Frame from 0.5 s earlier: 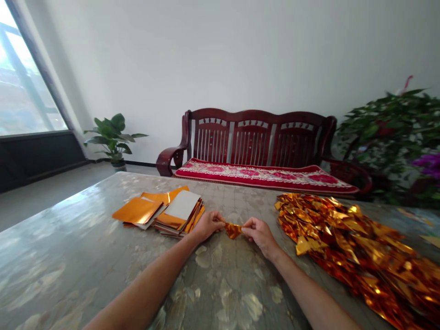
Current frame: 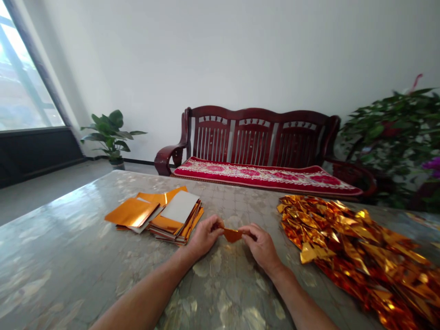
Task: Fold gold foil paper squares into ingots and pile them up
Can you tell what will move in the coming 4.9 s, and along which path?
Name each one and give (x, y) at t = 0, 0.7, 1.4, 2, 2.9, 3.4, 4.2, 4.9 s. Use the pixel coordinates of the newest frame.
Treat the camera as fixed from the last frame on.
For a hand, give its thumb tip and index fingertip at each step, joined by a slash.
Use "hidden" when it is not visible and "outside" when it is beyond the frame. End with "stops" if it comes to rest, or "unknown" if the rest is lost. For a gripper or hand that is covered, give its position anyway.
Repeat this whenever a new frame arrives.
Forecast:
left hand: (222, 230)/(221, 231) (223, 231)/(225, 235) (225, 232)/(229, 235) (225, 232)/(230, 235) (227, 235)/(231, 237) (227, 236)/(230, 237) (227, 232)/(229, 238) (225, 235)/(229, 240)

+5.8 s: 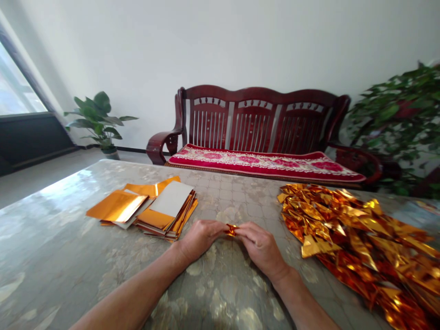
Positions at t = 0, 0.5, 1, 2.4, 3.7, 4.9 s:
left hand: (225, 233)/(231, 233) (226, 234)/(233, 232) (228, 235)/(233, 234) (225, 233)/(229, 237) (222, 228)/(229, 218) (225, 228)/(223, 234)

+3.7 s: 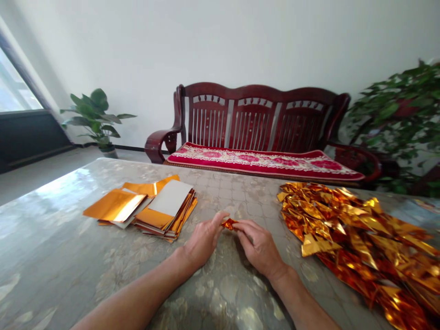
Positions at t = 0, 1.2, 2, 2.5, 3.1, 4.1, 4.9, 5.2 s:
left hand: (222, 227)/(229, 217) (225, 228)/(223, 233) (224, 230)/(223, 236) (225, 234)/(225, 237) (229, 237)/(227, 242) (225, 223)/(227, 226) (227, 225)/(229, 226) (224, 223)/(228, 225)
right hand: (241, 231)/(231, 227) (242, 229)/(234, 226) (238, 231)/(230, 229) (237, 231)/(229, 233) (238, 234)/(230, 238) (241, 225)/(233, 221) (239, 227)/(231, 223) (239, 224)/(233, 211)

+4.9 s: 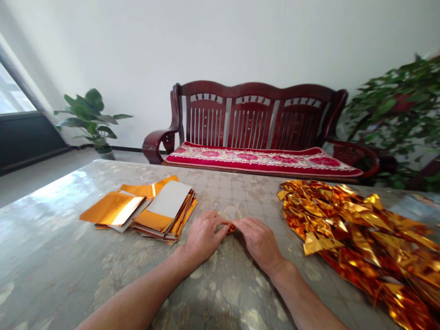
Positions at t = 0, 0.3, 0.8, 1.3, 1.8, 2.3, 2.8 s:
left hand: (228, 225)/(230, 226) (224, 223)/(229, 226) (224, 223)/(230, 223) (222, 222)/(228, 225) (227, 224)/(232, 226) (228, 224)/(231, 225) (219, 222)/(229, 223)
right hand: (240, 227)/(232, 224) (240, 225)/(234, 211) (233, 228)/(229, 230) (236, 228)/(232, 234) (253, 223)/(241, 216) (247, 228)/(234, 224) (247, 223)/(237, 224)

